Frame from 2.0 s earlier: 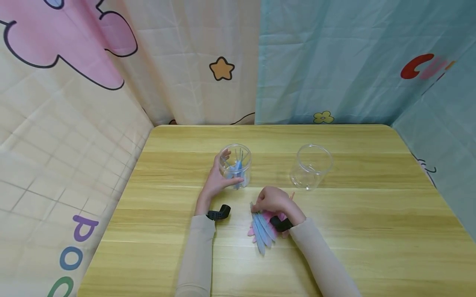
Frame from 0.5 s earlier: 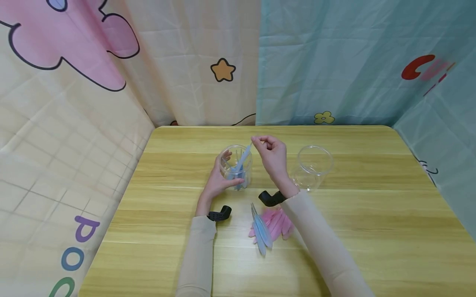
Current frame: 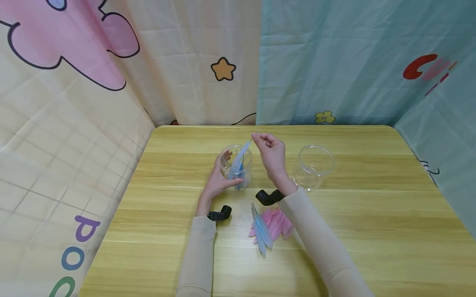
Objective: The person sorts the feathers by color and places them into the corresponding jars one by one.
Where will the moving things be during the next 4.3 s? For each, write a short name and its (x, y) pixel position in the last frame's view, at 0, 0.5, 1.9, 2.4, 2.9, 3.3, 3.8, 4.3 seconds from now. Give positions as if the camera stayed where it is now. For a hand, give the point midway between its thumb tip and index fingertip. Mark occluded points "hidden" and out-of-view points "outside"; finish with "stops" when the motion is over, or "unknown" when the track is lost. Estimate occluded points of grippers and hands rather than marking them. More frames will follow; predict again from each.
light blue feather: (241, 156) (240, 168) hidden hidden hidden hidden hidden hidden
light blue feather: hidden hidden (264, 232) (264, 232) (267, 229) (267, 226) (264, 216) (251, 178)
right hand: (251, 136) (247, 147) (256, 211) (254, 212) (254, 213) (255, 211) (256, 197) (254, 159)

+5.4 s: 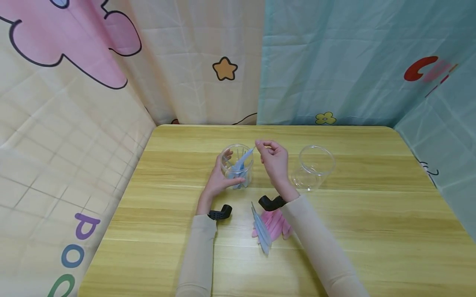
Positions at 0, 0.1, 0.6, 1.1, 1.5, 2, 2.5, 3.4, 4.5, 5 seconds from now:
light blue feather: (244, 159) (243, 161) (239, 169) hidden hidden hidden hidden hidden hidden hidden
light blue feather: hidden hidden (263, 230) (263, 230) (263, 230) (263, 231) (260, 226) (251, 181) (242, 161) (239, 172)
right hand: (255, 143) (254, 145) (257, 153) (258, 204) (255, 213) (251, 215) (251, 213) (254, 164) (248, 148) (251, 155)

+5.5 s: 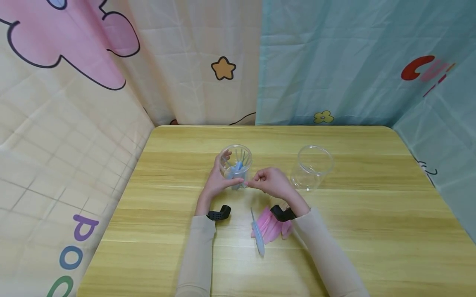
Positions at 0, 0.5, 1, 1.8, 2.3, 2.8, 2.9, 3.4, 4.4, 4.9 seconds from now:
light blue feather: (259, 237) (259, 237) (261, 235) (256, 230) (256, 232) (258, 227) (258, 223) (250, 178) (238, 171) hidden
right hand: (248, 187) (251, 214) (249, 222) (246, 226) (245, 227) (250, 213) (250, 207) (257, 162) (252, 146) (277, 146)

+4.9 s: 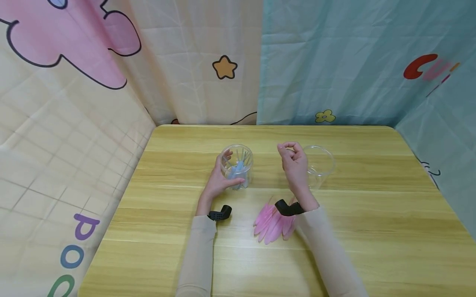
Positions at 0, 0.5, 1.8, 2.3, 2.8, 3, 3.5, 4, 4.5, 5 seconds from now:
right hand: (279, 146) (333, 146) (319, 165) (315, 168) stops

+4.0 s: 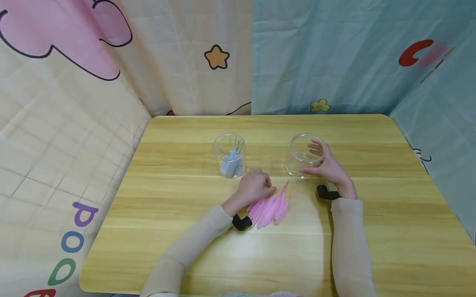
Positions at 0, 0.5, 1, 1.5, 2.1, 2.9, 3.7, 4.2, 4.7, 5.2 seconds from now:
pink feather: (258, 207) (258, 207) (258, 202) (268, 186) (297, 136) (300, 165) stops
left hand: (271, 190) (271, 191) (271, 184) (280, 163) (293, 115) (287, 139) (268, 199) (268, 202) (268, 202) (272, 191)

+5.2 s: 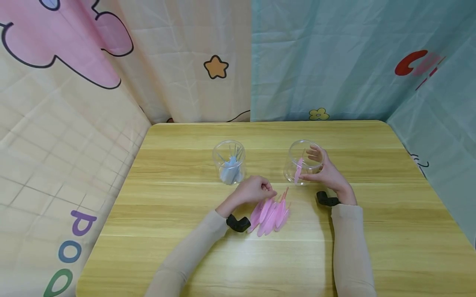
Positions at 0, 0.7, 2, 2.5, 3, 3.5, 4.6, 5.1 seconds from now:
pink feather: (257, 212) (297, 155) (295, 172) stops
pink feather: hidden (268, 218) (268, 218) (268, 218) (267, 217) (268, 217) (265, 209) (289, 166)
left hand: (271, 196) (292, 137) (277, 173) (276, 201) (279, 203) (279, 203) (276, 194) (289, 146)

